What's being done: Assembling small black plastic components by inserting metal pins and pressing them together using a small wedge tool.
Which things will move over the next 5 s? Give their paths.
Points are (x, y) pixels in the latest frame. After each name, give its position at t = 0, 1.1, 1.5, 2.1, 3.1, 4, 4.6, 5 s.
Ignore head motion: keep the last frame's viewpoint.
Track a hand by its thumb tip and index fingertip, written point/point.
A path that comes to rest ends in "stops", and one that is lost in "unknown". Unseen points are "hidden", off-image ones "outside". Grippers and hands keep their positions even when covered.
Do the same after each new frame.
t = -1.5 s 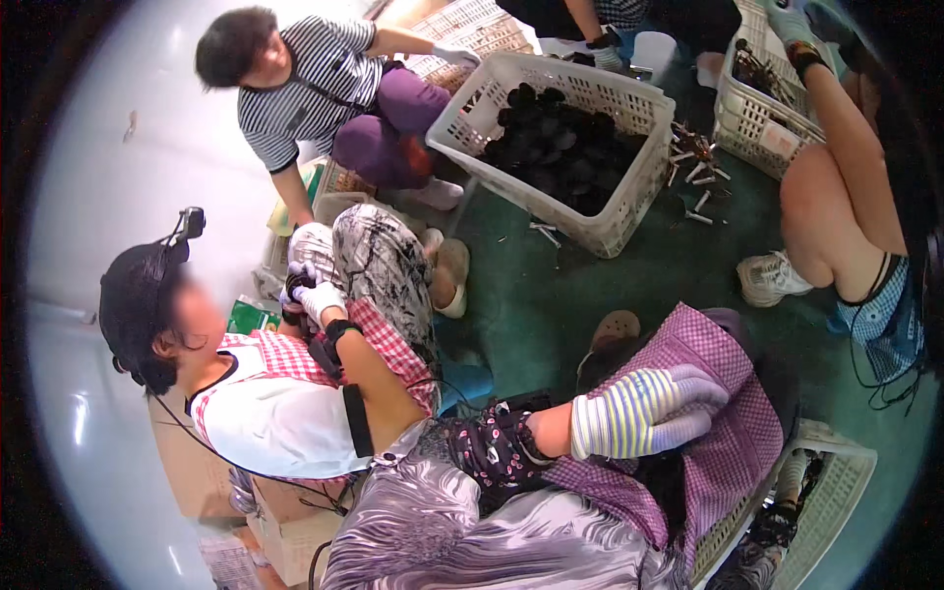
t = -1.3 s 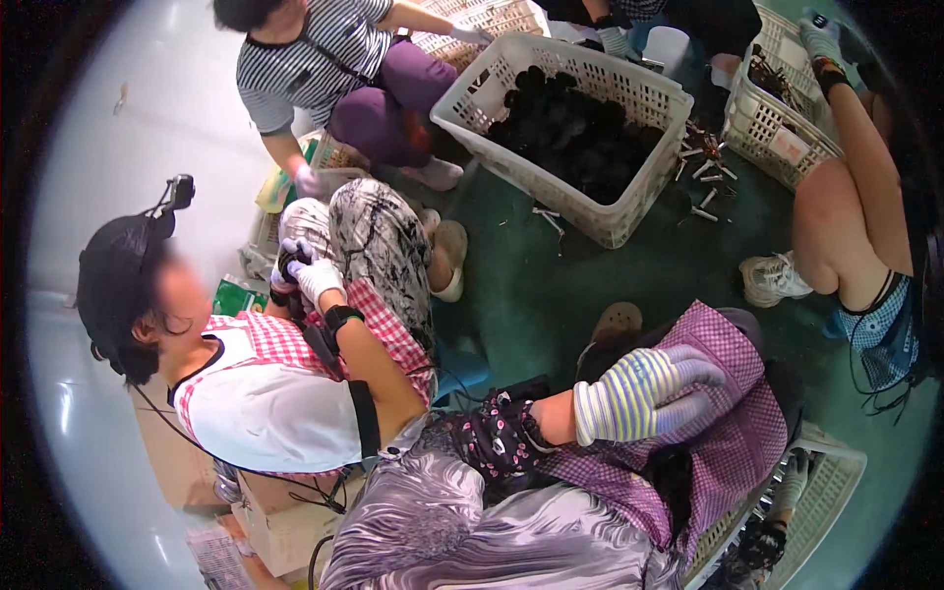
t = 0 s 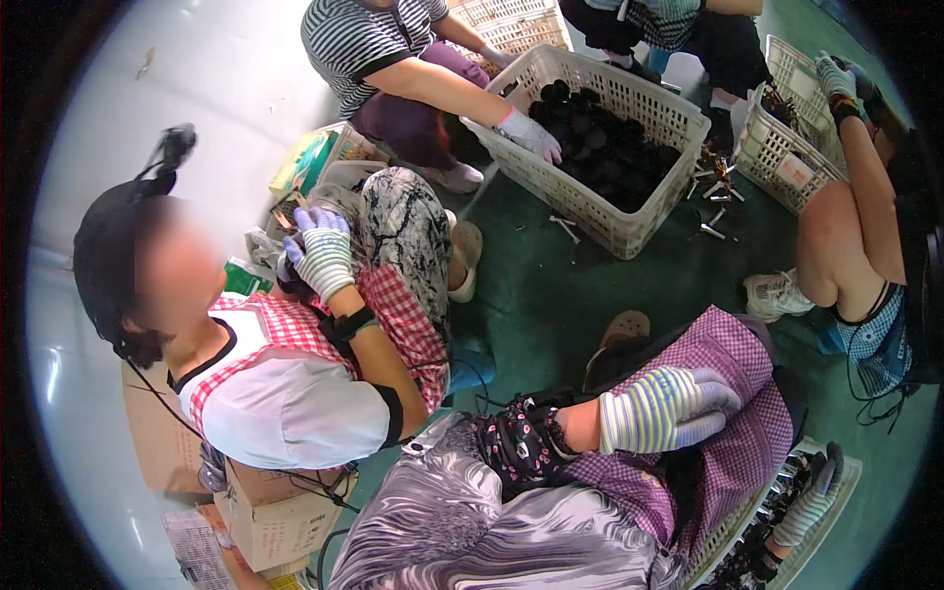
left hand: (723, 422)/(734, 405) (725, 431)/(739, 415) (727, 429)/(742, 413) (721, 409)/(747, 379) (749, 212)/(755, 176) (698, 294)/(707, 272) (716, 311)/(726, 285) (712, 318)/(722, 293)
right hand: (835, 463)/(835, 445) (828, 464)/(829, 445) (831, 464)/(830, 445) (832, 459)/(835, 442) (829, 460)/(830, 445) (845, 447)/(846, 422) (842, 465)/(842, 441) (833, 465)/(834, 443)

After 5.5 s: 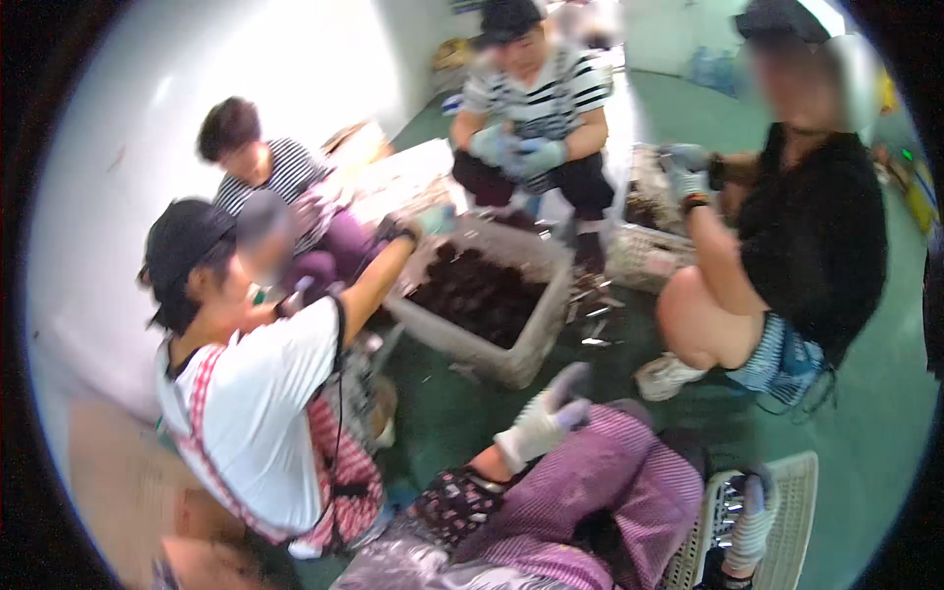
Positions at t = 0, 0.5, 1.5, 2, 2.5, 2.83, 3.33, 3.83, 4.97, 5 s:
copper-coloured metal clip with silver pin: (469, 376) (469, 376) (469, 376) (480, 387) (509, 372) (652, 463) (631, 531) (646, 516) (738, 481) (740, 483)
left hand: (591, 406)/(587, 367) (588, 251)/(563, 206) (499, 422)/(486, 412) (506, 446)/(505, 447) (518, 436)/(525, 424) (578, 480)/(598, 470) (619, 502)/(636, 494) (630, 510)/(654, 466) (612, 542)/(623, 535) (611, 544)/(623, 537)
right hand: (755, 481)/(752, 470) (757, 484)/(752, 472) (752, 462)/(747, 454) (742, 444)/(739, 442) (724, 459)/(718, 447) (681, 497)/(701, 453) (639, 552)/(634, 515) (663, 533)/(661, 528) (703, 510)/(704, 505) (703, 511)/(703, 506)

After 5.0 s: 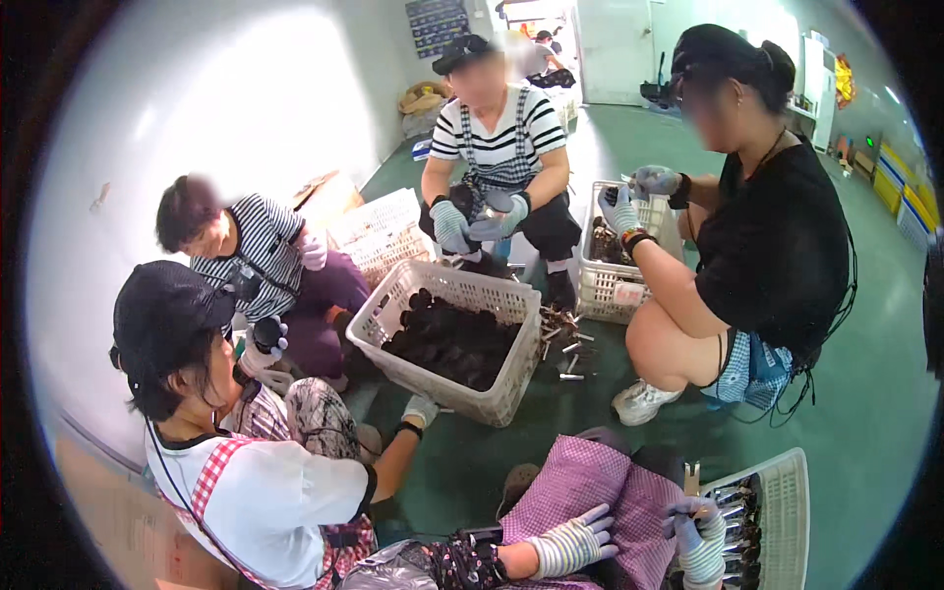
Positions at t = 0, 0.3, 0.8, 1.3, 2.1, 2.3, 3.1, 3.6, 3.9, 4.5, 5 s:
copper-coloured metal clip with silver pin: (692, 487) (699, 490) (664, 503) (638, 497) (656, 500) (650, 500) (611, 514) (612, 515) (612, 511) (619, 509) (624, 507)
black round plastic disc: hidden hidden (619, 528) (612, 515) (615, 499) (627, 498) (599, 468) (607, 474) (616, 481) hidden hidden
left hand: (603, 552)/(614, 545) (596, 556)/(610, 548) (615, 517)/(630, 500) (616, 545)/(639, 495) (601, 484)/(622, 482) (612, 488)/(640, 489) (567, 435)/(617, 442) (574, 443)/(628, 453) (589, 452)/(638, 472) (646, 494)/(664, 492) (629, 497)/(647, 491)
right hand: (685, 514)/(684, 509) (689, 517)/(688, 512) (646, 539)/(657, 525) (620, 537)/(630, 519) (624, 527)/(643, 514) (620, 530)/(637, 508) (612, 555)/(598, 543) (634, 526)/(590, 556) (631, 517)/(596, 562) (653, 515)/(627, 524) (627, 524)/(601, 543)

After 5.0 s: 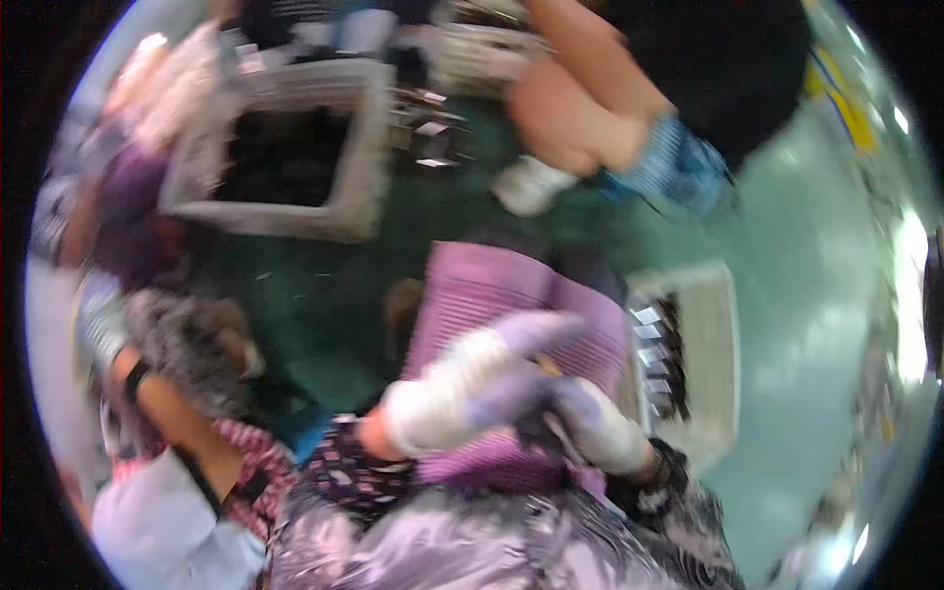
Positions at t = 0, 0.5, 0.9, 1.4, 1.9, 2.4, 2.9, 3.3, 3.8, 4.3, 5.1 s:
copper-coloured metal clip with silver pin: (549, 369) (533, 379) (728, 331) (655, 379) (646, 383) (637, 387) (640, 366) (637, 354) (632, 341) hidden hidden
black round plastic disc: hidden hidden (755, 318) (642, 375) (615, 382) (630, 376) (631, 348) (630, 340) (628, 331) (634, 336) (675, 392)
left hand: (552, 352)/(571, 331) (549, 357)/(567, 327) (470, 270)/(500, 230) (484, 250)/(496, 224) (520, 269)/(521, 240) (540, 309)/(557, 277) (507, 412)/(553, 367) (493, 412)/(536, 365) (491, 416)/(523, 361) (490, 412)/(517, 356) (493, 408)/(518, 357)
right hand: (554, 384)/(524, 410) (550, 389)/(516, 417) (703, 344)/(707, 328) (654, 389)/(654, 383) (628, 393)/(625, 377) (639, 390)/(638, 378) (654, 384)/(665, 369) (661, 364)/(665, 359) (633, 347)/(638, 343) (628, 352)/(638, 350) (670, 390)/(666, 384)

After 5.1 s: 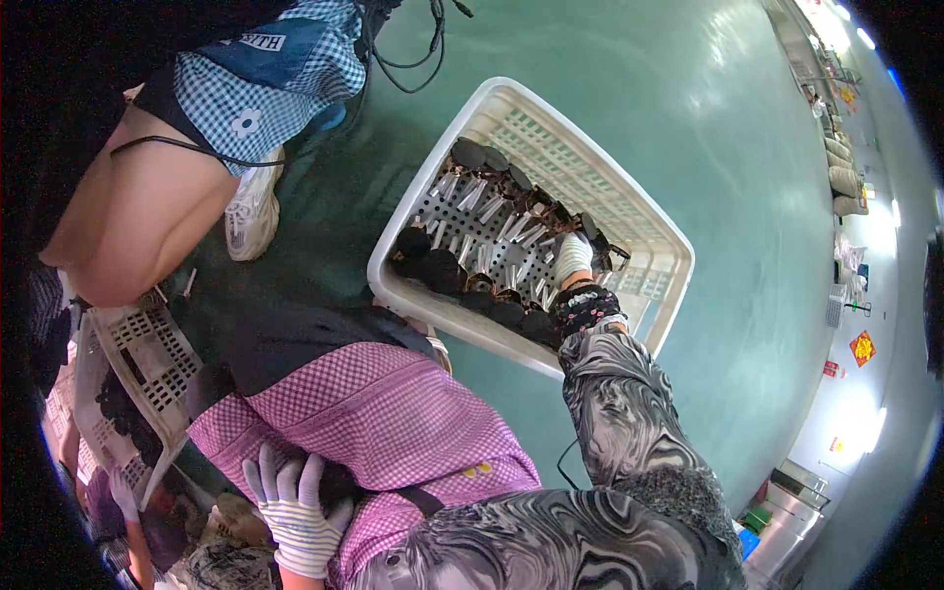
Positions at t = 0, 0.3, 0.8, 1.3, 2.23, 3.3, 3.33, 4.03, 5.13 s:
left hand: (350, 500)/(318, 458) (350, 505)/(316, 463) (366, 488)/(337, 456) (257, 471)/(231, 466) (230, 415)/(201, 400) (267, 423)/(247, 418) (265, 425)/(246, 421) (258, 426)/(237, 419) (261, 420)/(239, 413)
right hand: (580, 230)/(570, 227) (555, 247)/(554, 245) (519, 189)/(513, 165) (368, 356)/(371, 339) (364, 347)/(381, 327) (351, 375)/(361, 339) (349, 377)/(358, 340) (337, 380)/(347, 335) (353, 353)/(368, 324)

